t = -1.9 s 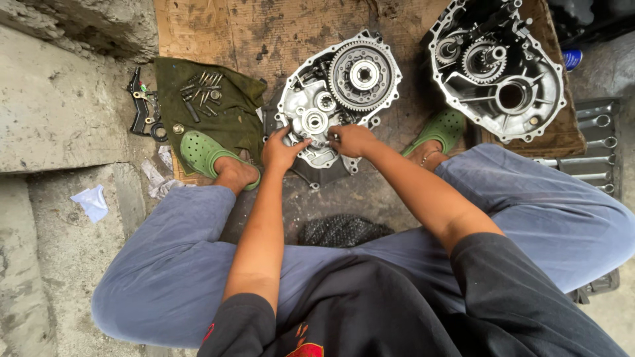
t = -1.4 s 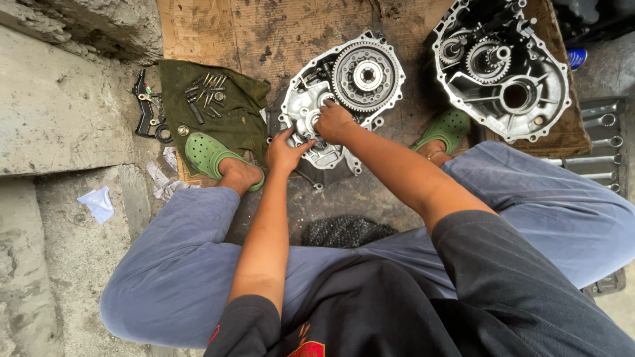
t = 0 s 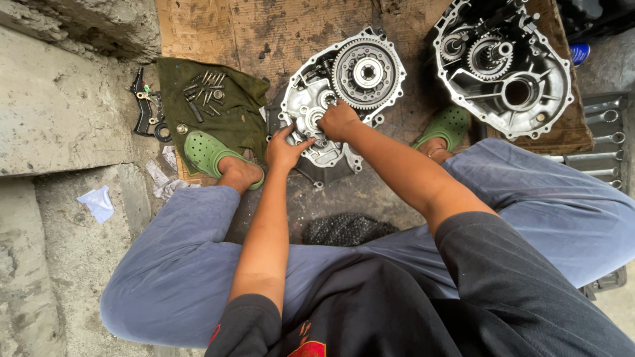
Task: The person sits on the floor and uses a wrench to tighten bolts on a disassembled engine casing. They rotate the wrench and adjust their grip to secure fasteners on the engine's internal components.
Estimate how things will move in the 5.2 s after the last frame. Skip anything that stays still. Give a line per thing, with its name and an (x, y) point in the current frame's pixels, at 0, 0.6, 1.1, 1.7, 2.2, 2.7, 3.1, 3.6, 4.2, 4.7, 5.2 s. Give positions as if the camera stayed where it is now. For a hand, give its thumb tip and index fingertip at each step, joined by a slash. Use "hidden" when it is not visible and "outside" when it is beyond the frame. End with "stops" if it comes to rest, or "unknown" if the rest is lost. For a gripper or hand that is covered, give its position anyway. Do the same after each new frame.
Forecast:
small silver wrench: (321, 124) (330, 159) (324, 121) (333, 162) (326, 126) (331, 146) (335, 162) (325, 129) (329, 147) (333, 162) (330, 129)
right hand: (329, 134)/(330, 129) (325, 139)/(323, 143) (328, 136)/(330, 131) (325, 144)/(324, 153) (328, 137)/(330, 132) (331, 144)/(338, 137) (327, 145)/(325, 150) (328, 141)/(329, 135) (316, 130)/(318, 128) (324, 147)/(325, 154) (333, 137)/(333, 134)

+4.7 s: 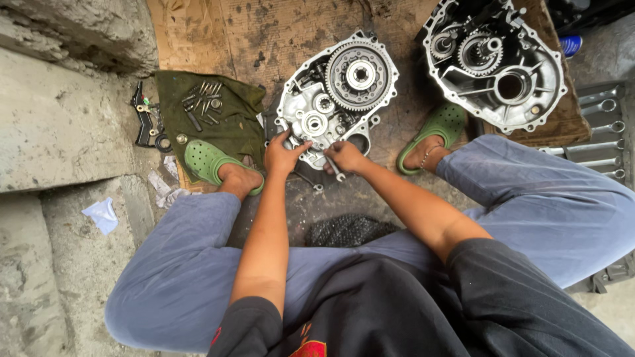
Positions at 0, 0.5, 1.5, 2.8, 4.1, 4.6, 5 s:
small silver wrench: (332, 165) (328, 132) (331, 166) (334, 169) (335, 166) (330, 133) (318, 128)
right hand: (323, 151)/(324, 158) (331, 140)/(331, 138) (322, 148)/(321, 155) (323, 153)/(323, 157) (327, 156)/(336, 158) (333, 139)/(331, 132) (326, 141)/(325, 133)

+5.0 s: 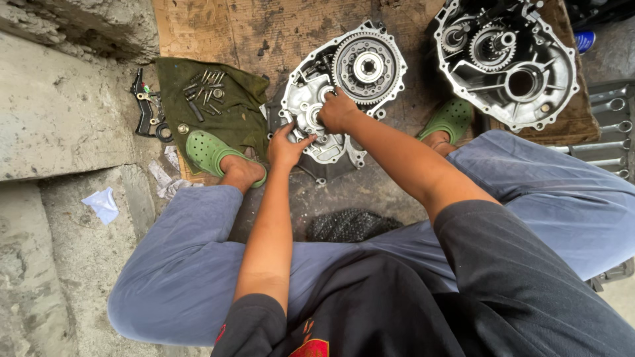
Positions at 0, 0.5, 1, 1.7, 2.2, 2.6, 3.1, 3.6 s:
small silver wrench: (321, 120) (323, 125) (333, 161) (330, 123) (330, 125) (330, 125) (329, 151) (333, 130)
right hand: (329, 133)/(328, 125) (331, 138)/(333, 125) (323, 148)/(334, 151) (333, 136)/(333, 131) (327, 129)/(327, 123) (331, 141)/(339, 130) (322, 139)/(325, 146) (332, 140)/(338, 133)

